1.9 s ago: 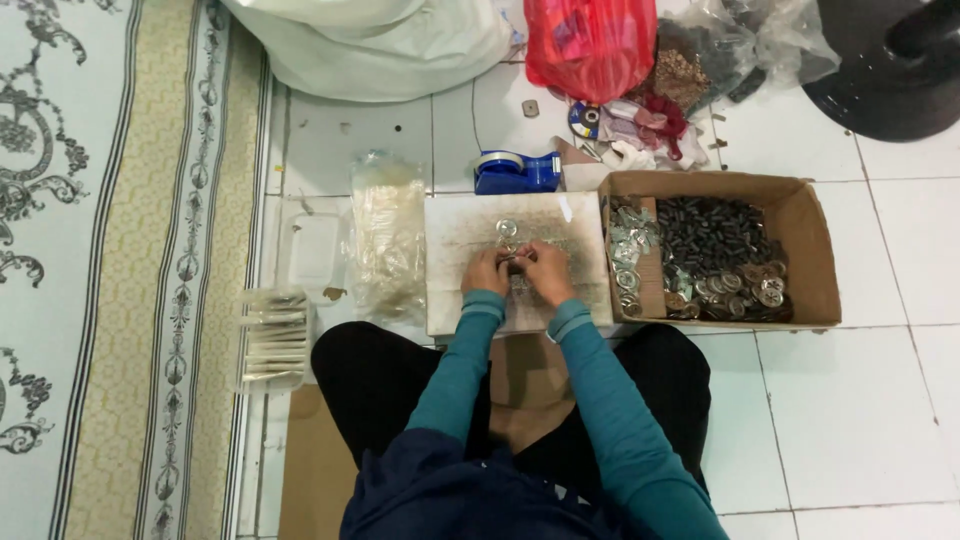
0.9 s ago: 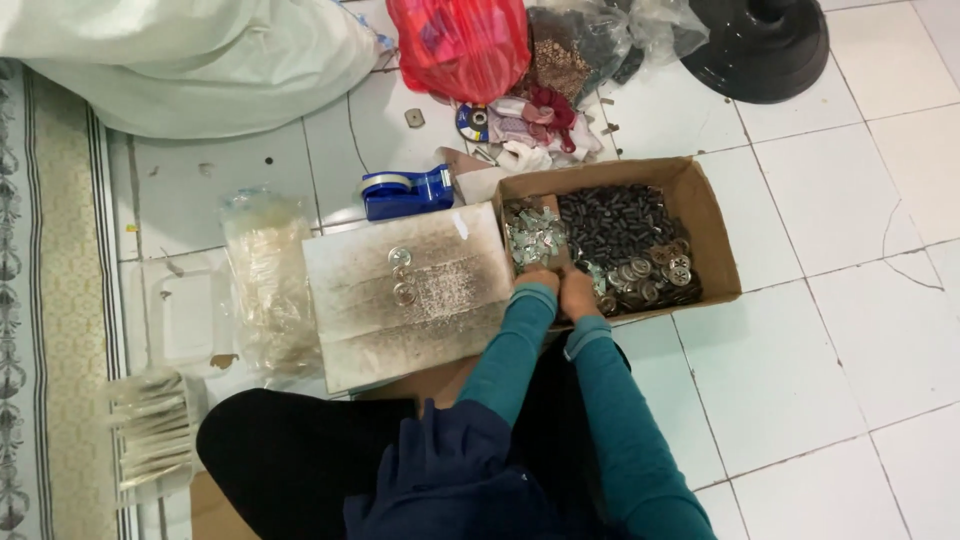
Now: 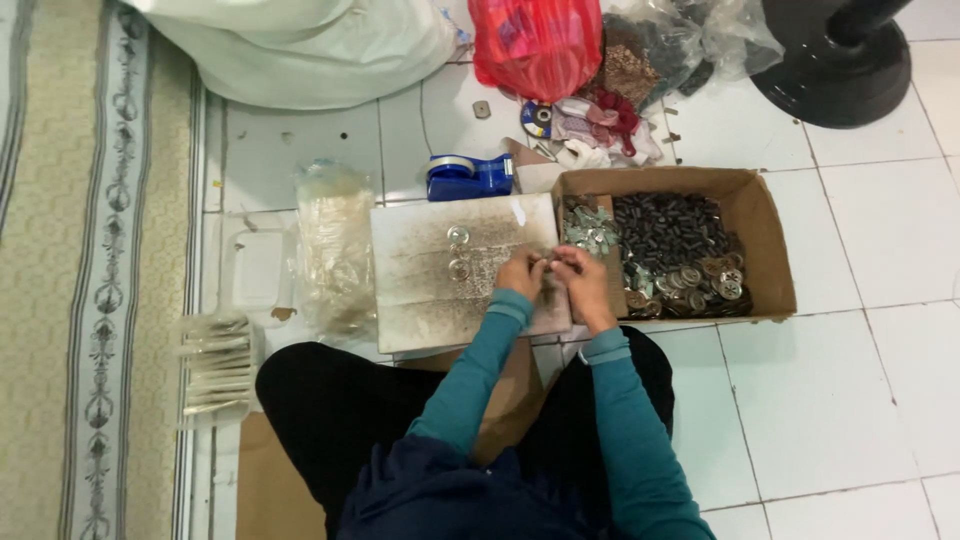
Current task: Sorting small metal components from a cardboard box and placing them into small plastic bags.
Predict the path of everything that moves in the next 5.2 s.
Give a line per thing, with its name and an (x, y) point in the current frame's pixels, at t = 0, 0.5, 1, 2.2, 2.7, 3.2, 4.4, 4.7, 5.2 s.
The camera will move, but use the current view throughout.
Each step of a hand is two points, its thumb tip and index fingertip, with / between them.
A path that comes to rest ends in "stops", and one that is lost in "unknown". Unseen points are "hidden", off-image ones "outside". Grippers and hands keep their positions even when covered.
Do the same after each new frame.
round silver metal disc: (547, 261) (464, 290) stops
round silver metal disc: hidden hidden hidden (572, 248) (468, 299) (473, 306) stops
round silver metal disc: hidden hidden hidden hidden hidden hidden (605, 257) (510, 235) (488, 236)
left hand: (542, 260)/(536, 261) (458, 289)/(448, 288) (583, 276)/(583, 267) (566, 248)/(568, 241) (466, 298)/(463, 288) (545, 277)/(544, 262) (594, 258)/(601, 246) (501, 236)/(506, 226) (482, 241)/(479, 235)
right hand: (551, 265)/(553, 249) (470, 285)/(475, 277) (591, 269)/(590, 264) (570, 252)/(575, 240) (473, 296)/(477, 288) (567, 267)/(570, 263) (614, 260)/(615, 245) (516, 239)/(515, 223) (497, 241)/(495, 229)

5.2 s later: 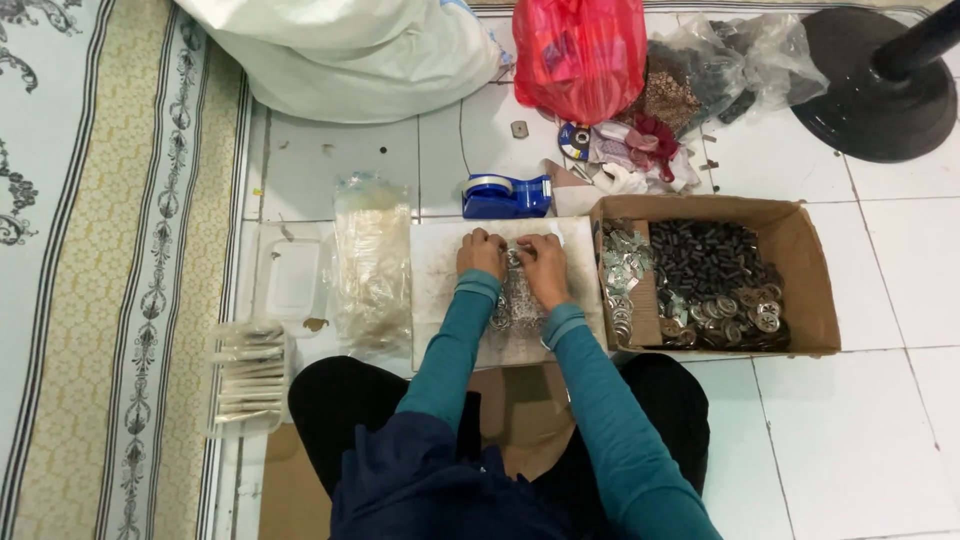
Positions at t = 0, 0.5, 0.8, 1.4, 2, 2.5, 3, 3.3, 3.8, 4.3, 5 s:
round silver metal disc: hidden hidden hidden hidden hidden hidden (516, 251) (499, 254) (494, 262) stops
left hand: (504, 254)/(501, 248) (618, 297)/(619, 295) (600, 319)/(600, 325) (604, 303)/(605, 306) (610, 300)/(610, 298) (611, 296)/(612, 300) (513, 251)/(508, 249) (492, 252)/(485, 243) (622, 290)/(623, 289) (615, 294)/(616, 298) (490, 289)/(488, 281)
right hand: (519, 254)/(518, 243) (636, 298)/(635, 288) (627, 324)/(619, 321) (634, 311)/(629, 297) (633, 306)/(633, 294) (634, 305)/(633, 294) (528, 254)/(529, 250) (504, 251)/(512, 244) (640, 289)/(645, 285) (641, 300)/(636, 292) (495, 291)/(500, 282)

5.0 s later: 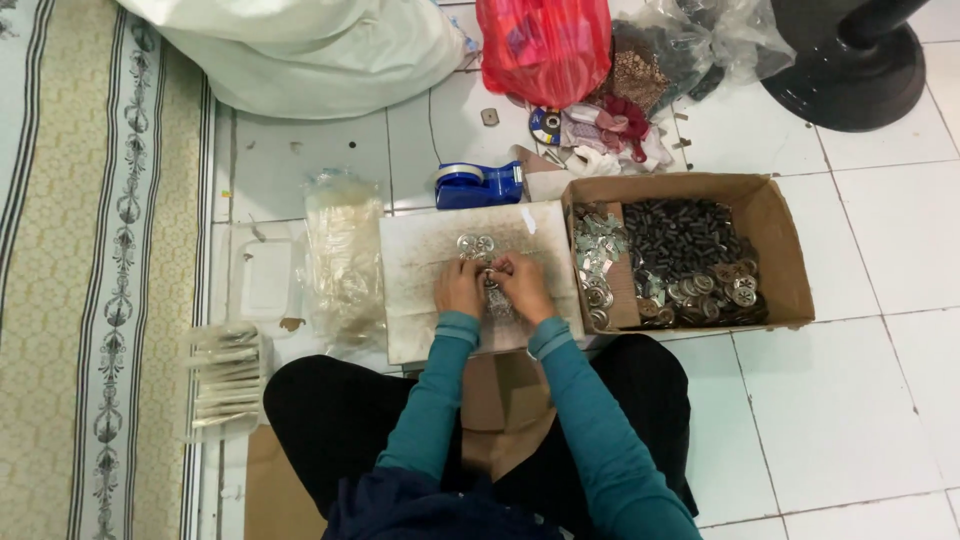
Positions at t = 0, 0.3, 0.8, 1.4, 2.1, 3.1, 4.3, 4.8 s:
round silver metal disc: hidden hidden hidden (605, 256) (488, 276) stops
left hand: (484, 274)/(481, 267) (484, 274)/(483, 263) (590, 288)/(590, 293) (601, 263)/(599, 257) (482, 273)/(479, 262) (589, 272)/(587, 279) (499, 286)/(493, 277) (384, 310)/(377, 293)
right hand: (489, 277)/(494, 267) (494, 275)/(501, 265) (616, 294)/(612, 287) (607, 263)/(609, 254) (493, 269)/(497, 258) (608, 275)/(605, 276) (510, 281)/(516, 275) (394, 302)/(390, 293)

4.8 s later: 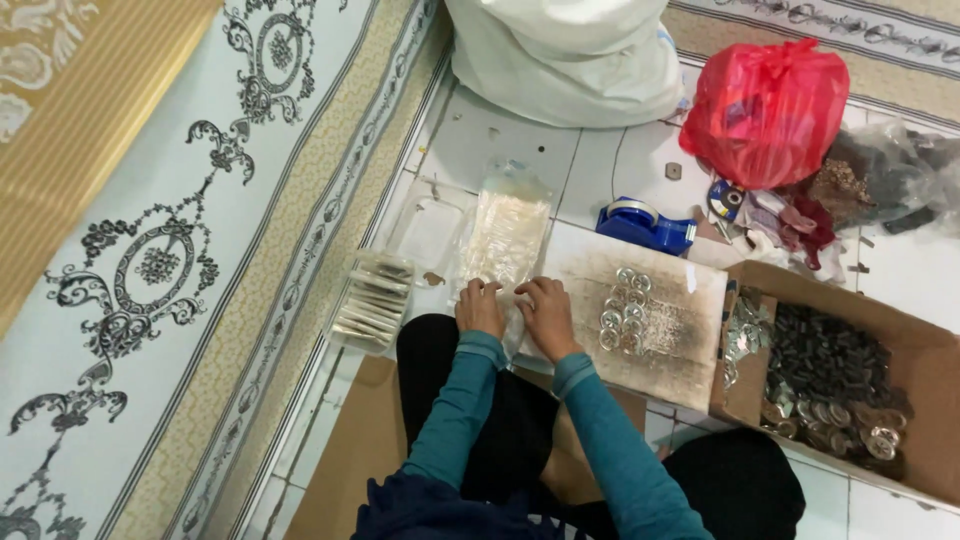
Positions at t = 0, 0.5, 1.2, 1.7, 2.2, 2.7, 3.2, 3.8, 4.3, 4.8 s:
small clear plastic bag: hidden (505, 278) (510, 292) (556, 340) (550, 339) (585, 363) (593, 320) (598, 324) (625, 312) (622, 297)
round silver metal disc: (609, 339) (609, 339) (609, 339) (609, 339) (609, 339) (609, 339) (609, 339) (609, 335) (609, 332) (651, 294)
round silver metal disc: (629, 345) (629, 345) (629, 345) (629, 345) (629, 345) (629, 345) (613, 333) (628, 309) hidden hidden
left hand: (498, 305)/(497, 288) (493, 300)/(497, 292) (500, 302)/(508, 295) (531, 316)/(537, 330) (509, 294)/(509, 279) (567, 344)/(580, 326) (572, 300)/(570, 296) (580, 301)/(574, 299) (599, 289)/(612, 308) (596, 276)/(625, 270)
right hand: (517, 303)/(516, 294) (514, 311)/(511, 283) (555, 312)/(557, 270) (620, 330)/(603, 329) (607, 340)/(608, 344) (602, 351)/(604, 351) (602, 334)/(625, 331) (617, 312)/(624, 303) (602, 341)/(616, 324) (659, 302)/(676, 295)

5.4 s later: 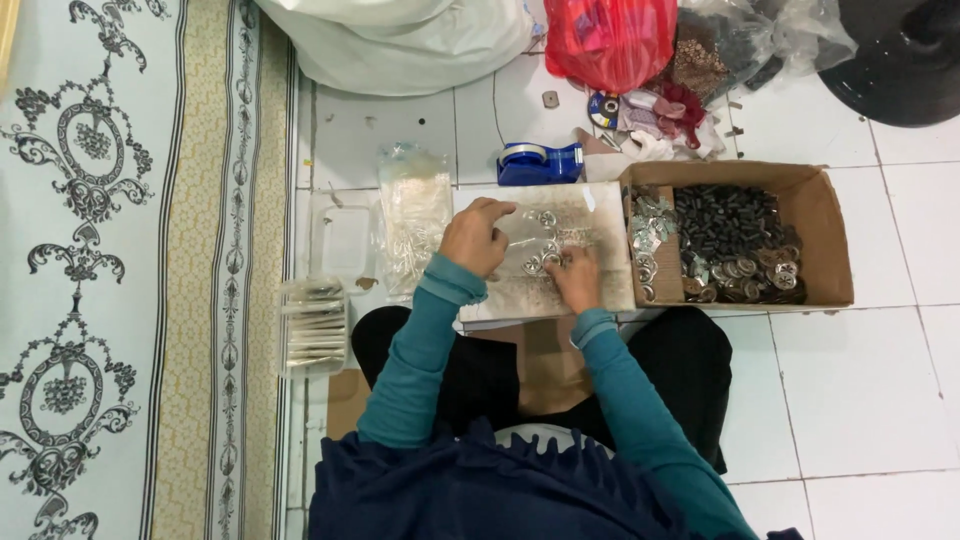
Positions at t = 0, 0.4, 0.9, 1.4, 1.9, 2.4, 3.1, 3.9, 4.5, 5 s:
round silver metal disc: (533, 249) (533, 249) (533, 249) hidden hidden hidden hidden (559, 219) hidden hidden
left hand: (494, 230)/(515, 203) (500, 227)/(523, 198) (489, 221)/(508, 193) (495, 228)/(509, 198) (493, 230)/(508, 199) (495, 230)/(510, 200) (490, 215)/(500, 180) (494, 231)/(502, 195) (501, 228)/(511, 185) (495, 229)/(499, 192)
right hand: (546, 264)/(563, 254) (566, 253)/(574, 249) (563, 200)/(564, 188) (529, 270)/(538, 262) (532, 269)/(542, 248) (544, 263)/(553, 254) (557, 204)/(555, 192) (566, 222)/(575, 218) (539, 252)/(536, 246) (557, 248)/(557, 240)

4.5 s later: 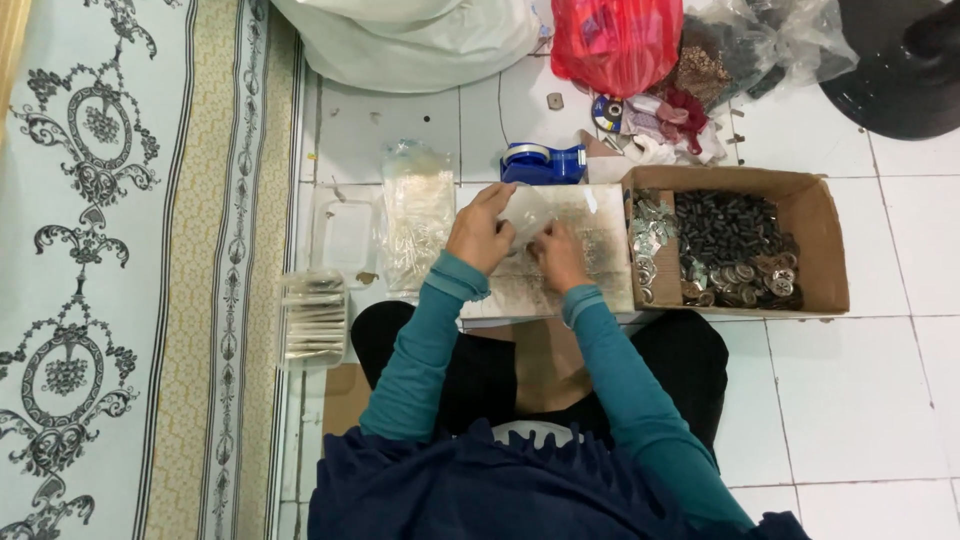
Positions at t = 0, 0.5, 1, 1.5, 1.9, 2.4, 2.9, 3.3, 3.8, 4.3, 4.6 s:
right hand: (540, 252)/(537, 246) (558, 248)/(558, 240) (543, 194)/(544, 183) (550, 244)/(564, 232) (568, 232)/(574, 228) (546, 196)/(547, 186) (559, 238)/(552, 226) (560, 240)/(565, 226) (575, 208)/(578, 199) (553, 223)/(554, 216) (546, 236)/(555, 228)

